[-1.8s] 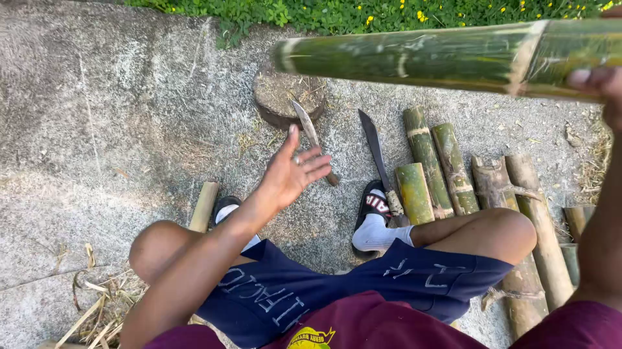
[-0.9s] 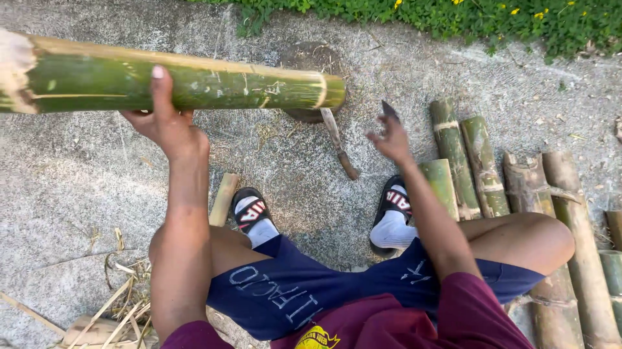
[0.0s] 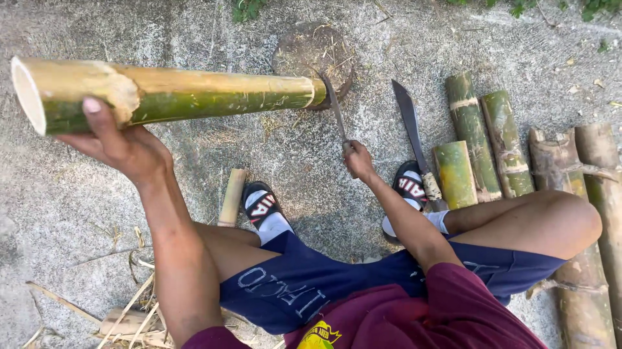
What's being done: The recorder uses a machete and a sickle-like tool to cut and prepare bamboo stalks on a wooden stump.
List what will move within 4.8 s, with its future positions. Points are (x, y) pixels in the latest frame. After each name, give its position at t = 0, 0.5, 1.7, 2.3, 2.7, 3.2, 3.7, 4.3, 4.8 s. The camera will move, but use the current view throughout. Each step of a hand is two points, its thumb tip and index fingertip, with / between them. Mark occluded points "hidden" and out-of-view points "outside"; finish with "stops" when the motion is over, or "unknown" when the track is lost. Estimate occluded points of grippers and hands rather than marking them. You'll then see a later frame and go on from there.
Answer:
long green bamboo stalk, partly peeled: (167, 95) (186, 102) (195, 105) (194, 108) (196, 108) (194, 106) (194, 110) (189, 108) (188, 108)
small silver knife with wooden handle: (339, 120) (314, 96) (290, 77) (280, 79) (284, 78) (291, 79) (319, 73) (322, 80) (317, 80)
left hand: (101, 109)/(33, 102) (126, 123)/(15, 132) (124, 129)/(50, 108) (126, 126)/(55, 108) (129, 127)/(57, 109) (125, 127)/(49, 106) (124, 128)/(51, 113) (107, 127)/(38, 110) (109, 126)/(59, 105)
right hand: (345, 144)/(342, 147) (327, 131)/(328, 122) (311, 123)/(314, 122) (304, 129)/(308, 124) (310, 127)/(312, 125) (314, 124)/(317, 123) (328, 120)/(332, 120) (327, 120)/(331, 127) (325, 127)/(328, 130)

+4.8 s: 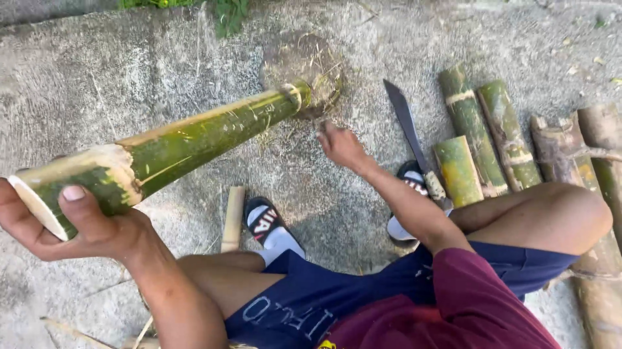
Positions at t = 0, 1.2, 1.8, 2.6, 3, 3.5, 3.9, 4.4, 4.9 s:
long green bamboo stalk, partly peeled: (160, 153) (159, 142) (156, 134) (148, 145) stops
small silver knife with wooden handle: (299, 98) hidden (371, 132) (371, 139) stops
long dark machete: (412, 140) (412, 140) (412, 140) (407, 123) (358, 111) (260, 87) (270, 86) (285, 87) (295, 78)
left hand: (72, 194)/(19, 174) (66, 178)/outside (63, 167)/outside (74, 187)/outside (68, 180)/outside (71, 190)/outside (76, 191)/outside (69, 184)/outside (72, 184)/outside
right hand: (319, 134)/(323, 135) (334, 129)/(341, 127) (370, 159)/(381, 149) (409, 148)/(422, 150) (339, 130)/(341, 127) (309, 128)/(314, 132) (316, 128)/(322, 132) (321, 129)/(328, 127) (330, 120)/(337, 119)

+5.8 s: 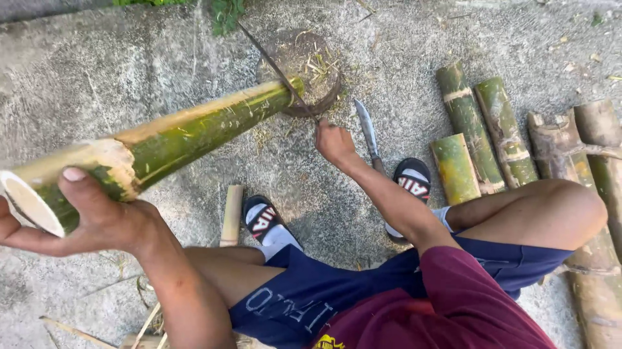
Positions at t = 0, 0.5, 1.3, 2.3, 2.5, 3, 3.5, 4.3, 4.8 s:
long green bamboo stalk, partly peeled: (151, 150) (146, 152) (148, 153) (151, 156) (161, 157) (156, 154) (156, 160) (152, 157) (164, 158)
long dark machete: (284, 80) (297, 87) (292, 81) (275, 89) (308, 83) (293, 89) (293, 89) (284, 81) (276, 92)
left hand: (69, 174)/(1, 193) (68, 175)/(5, 197) (67, 178)/outside (73, 190)/(3, 203) (92, 190)/(17, 204) (83, 186)/(7, 197) (89, 194)/(4, 198) (88, 195)/(4, 193) (97, 191)/(26, 193)
right hand: (320, 129)/(323, 133) (329, 131)/(331, 134) (322, 124)/(328, 129) (320, 128)/(325, 131) (335, 120)/(339, 125) (322, 130)/(329, 130) (326, 127)/(330, 130) (322, 124)/(328, 124) (322, 126)/(328, 123)

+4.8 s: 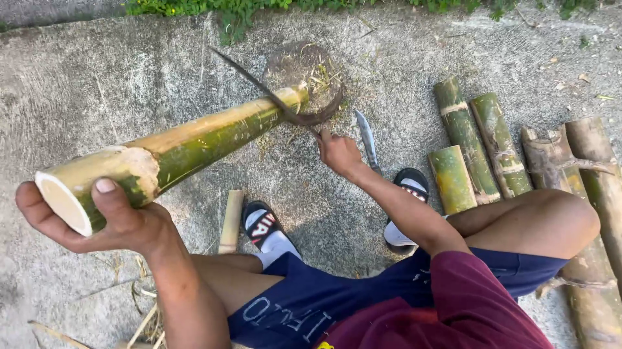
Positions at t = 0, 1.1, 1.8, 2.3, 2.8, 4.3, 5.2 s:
long dark machete: (275, 99) (305, 93) (313, 94) (258, 104) (276, 99) (285, 91) (277, 105)
left hand: (102, 185)/(27, 184) (104, 187)/(21, 192) (104, 193)/(17, 186) (107, 200)/(16, 188) (109, 199)/(21, 188) (101, 190)/(19, 179) (107, 191)/(19, 187)
right hand: (320, 133)/(325, 131) (334, 131)/(336, 133) (331, 146)/(332, 144) (309, 143)/(312, 149) (314, 134)/(316, 144) (320, 133)/(321, 147) (319, 141)/(321, 149)

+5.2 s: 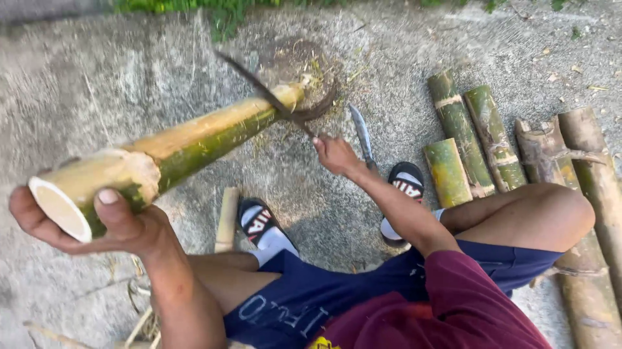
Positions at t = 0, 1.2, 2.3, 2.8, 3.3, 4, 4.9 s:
long dark machete: (275, 102) (287, 94) (288, 101) (302, 96) (299, 93) (275, 101) (276, 105)
left hand: (103, 190)/(13, 187) (105, 200)/(19, 190) (113, 208)/(21, 192) (118, 207)/(32, 189) (118, 212)/(27, 192) (119, 211)/(31, 191) (120, 210)/(35, 191)
right hand: (317, 138)/(320, 146) (323, 126)/(328, 138) (319, 135)/(318, 142) (334, 128)/(333, 143) (328, 125)/(335, 140) (318, 132)/(320, 135) (322, 135)/(323, 144)

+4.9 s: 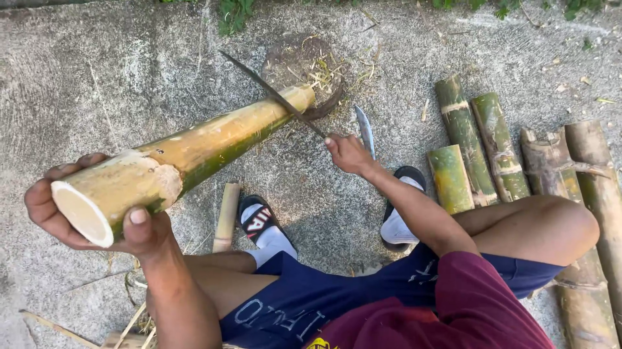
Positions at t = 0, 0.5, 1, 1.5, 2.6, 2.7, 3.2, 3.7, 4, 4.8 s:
long dark machete: (283, 103) (278, 103) (274, 107) (304, 96) (299, 103) (282, 106) (306, 96) (289, 106) (281, 107) (314, 98)
left hand: (130, 207)/(45, 184) (132, 212)/(42, 191) (140, 210)/(47, 188) (131, 206)/(42, 180) (145, 218)/(49, 192) (142, 215)/(53, 189) (133, 210)/(44, 182) (144, 215)/(50, 188) (157, 218)/(61, 189) (156, 223)/(55, 195)
right hand: (328, 135)/(329, 144) (327, 138)/(329, 148) (324, 140)/(329, 151) (333, 131)/(335, 142) (333, 131)/(341, 147) (328, 143)/(331, 148) (336, 132)/(340, 140) (327, 142)/(330, 150) (328, 138)/(328, 143) (339, 132)/(343, 144)

